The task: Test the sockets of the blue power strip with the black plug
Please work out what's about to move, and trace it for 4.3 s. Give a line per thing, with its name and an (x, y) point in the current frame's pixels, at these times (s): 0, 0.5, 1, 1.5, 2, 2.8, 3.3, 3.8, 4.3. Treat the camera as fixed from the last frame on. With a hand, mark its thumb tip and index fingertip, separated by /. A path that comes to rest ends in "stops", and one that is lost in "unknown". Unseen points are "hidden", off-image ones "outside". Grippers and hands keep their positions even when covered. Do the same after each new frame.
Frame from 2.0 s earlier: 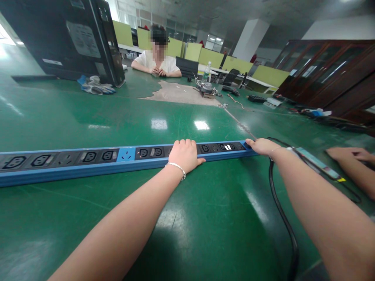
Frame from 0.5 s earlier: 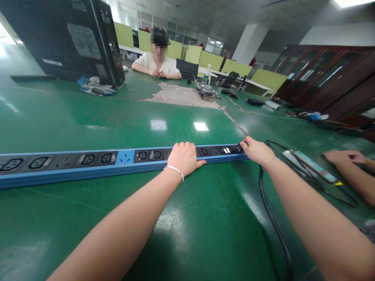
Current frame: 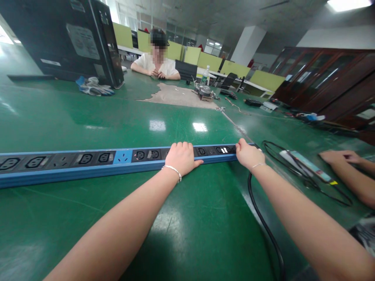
black plug with cord: (237, 148) (238, 148) (238, 148) (238, 148) (248, 141) (214, 148) stops
left hand: (203, 162)/(190, 150) (195, 162)/(183, 149) (176, 164)/(164, 149) stops
right hand: (238, 144)/(239, 146) (237, 144)/(237, 146) (237, 144)/(237, 146) (237, 143)/(238, 146) (250, 138)/(249, 141) (217, 143)/(216, 146) (212, 145)/(214, 147) stops

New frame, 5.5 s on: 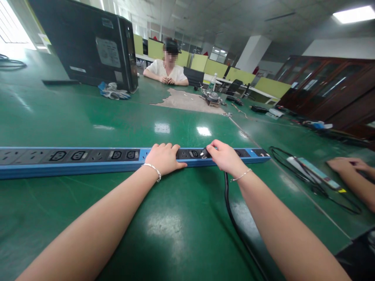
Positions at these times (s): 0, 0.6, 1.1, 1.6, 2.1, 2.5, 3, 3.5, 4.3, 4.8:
black plug with cord: (207, 151) (188, 150) (185, 151) (180, 154) (180, 154) (182, 152) (189, 152) (186, 150) (189, 152) (138, 117)
left hand: (186, 164)/(177, 150) (187, 163)/(174, 152) (186, 161)/(174, 153) (180, 158)/(174, 153) (181, 159)/(174, 153) (182, 156)/(181, 144) (191, 149)/(187, 150) (189, 148)/(185, 148) (191, 150)/(185, 148) (145, 123)/(141, 113)
right hand: (207, 147)/(207, 152) (189, 144)/(188, 149) (186, 145)/(187, 147) (184, 150)/(183, 150) (183, 149)/(184, 149) (191, 148)/(188, 149) (191, 154)/(188, 147) stops

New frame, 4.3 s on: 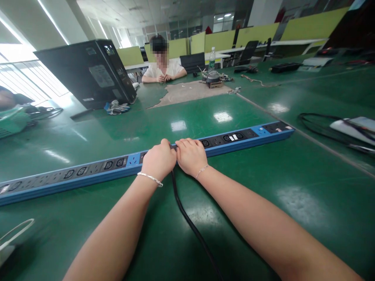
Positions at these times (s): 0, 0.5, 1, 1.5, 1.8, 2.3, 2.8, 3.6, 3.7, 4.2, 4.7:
black plug with cord: (172, 149) (102, 130) (126, 157) (129, 157) (132, 156) (131, 157) (131, 157) (131, 157) (129, 155) (78, 158) (89, 164)
left hand: (171, 147)/(168, 145) (109, 134)/(108, 125) (128, 154)/(126, 155) (131, 154)/(128, 156) (134, 155)/(130, 157) (134, 155)/(130, 156) (135, 156)/(131, 157) (135, 156)/(129, 157) (130, 151)/(125, 152) (80, 157)/(81, 158) (88, 162)/(90, 162)
right hand: (178, 148)/(175, 144) (177, 148)/(175, 144) (178, 148)/(176, 144) (178, 148)/(175, 144) (178, 148)/(176, 144) (178, 148)/(176, 143) (178, 148)/(176, 143) (170, 164)/(170, 146) stops

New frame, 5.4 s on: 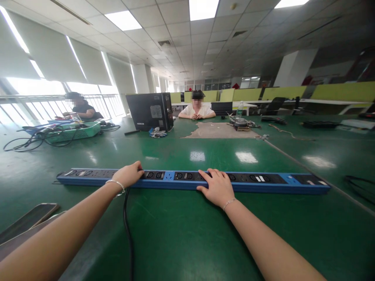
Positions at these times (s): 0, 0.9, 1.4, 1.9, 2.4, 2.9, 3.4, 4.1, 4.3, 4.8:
black plug with cord: (141, 173) (140, 171) (141, 172) (139, 173) (122, 158) (143, 168) (167, 174) (171, 174) stops
left hand: (143, 171)/(140, 172) (142, 171)/(139, 172) (142, 171)/(140, 172) (141, 169)/(139, 170) (122, 154)/(122, 158) (145, 165)/(146, 169) (167, 170)/(165, 173) (170, 171)/(169, 170) stops

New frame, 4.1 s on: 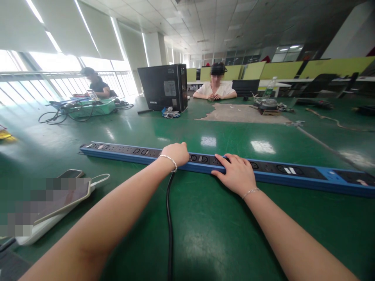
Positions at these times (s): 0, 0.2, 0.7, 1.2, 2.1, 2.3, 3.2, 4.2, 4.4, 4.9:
black plug with cord: (185, 155) (186, 155) (186, 157) (185, 155) (184, 156) (184, 155) (196, 152) (217, 158) stops
left hand: (185, 152)/(183, 151) (184, 153)/(183, 152) (183, 153)/(183, 152) (184, 152)/(184, 151) (184, 152)/(183, 152) (185, 152)/(183, 152) (196, 149)/(197, 149) (217, 153)/(215, 156) (220, 154)/(216, 155) (222, 155)/(218, 154)

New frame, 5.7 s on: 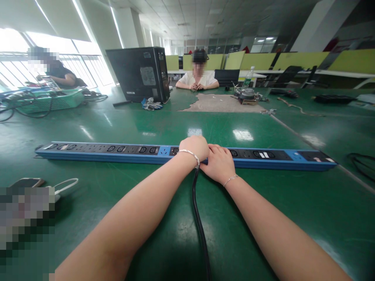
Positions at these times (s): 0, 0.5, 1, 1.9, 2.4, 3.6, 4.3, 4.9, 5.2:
black plug with cord: (202, 151) (204, 153) (203, 153) (195, 151) (194, 151) hidden (248, 151) stops
left hand: (205, 146)/(201, 146) (206, 147)/(203, 147) (206, 148)/(202, 148) (195, 156)/(195, 148) (195, 155)/(194, 147) unknown
right hand: (197, 162)/(202, 148) (201, 160)/(204, 149) (199, 161)/(202, 149) (197, 151)/(196, 150) (194, 148)/(196, 153) unknown

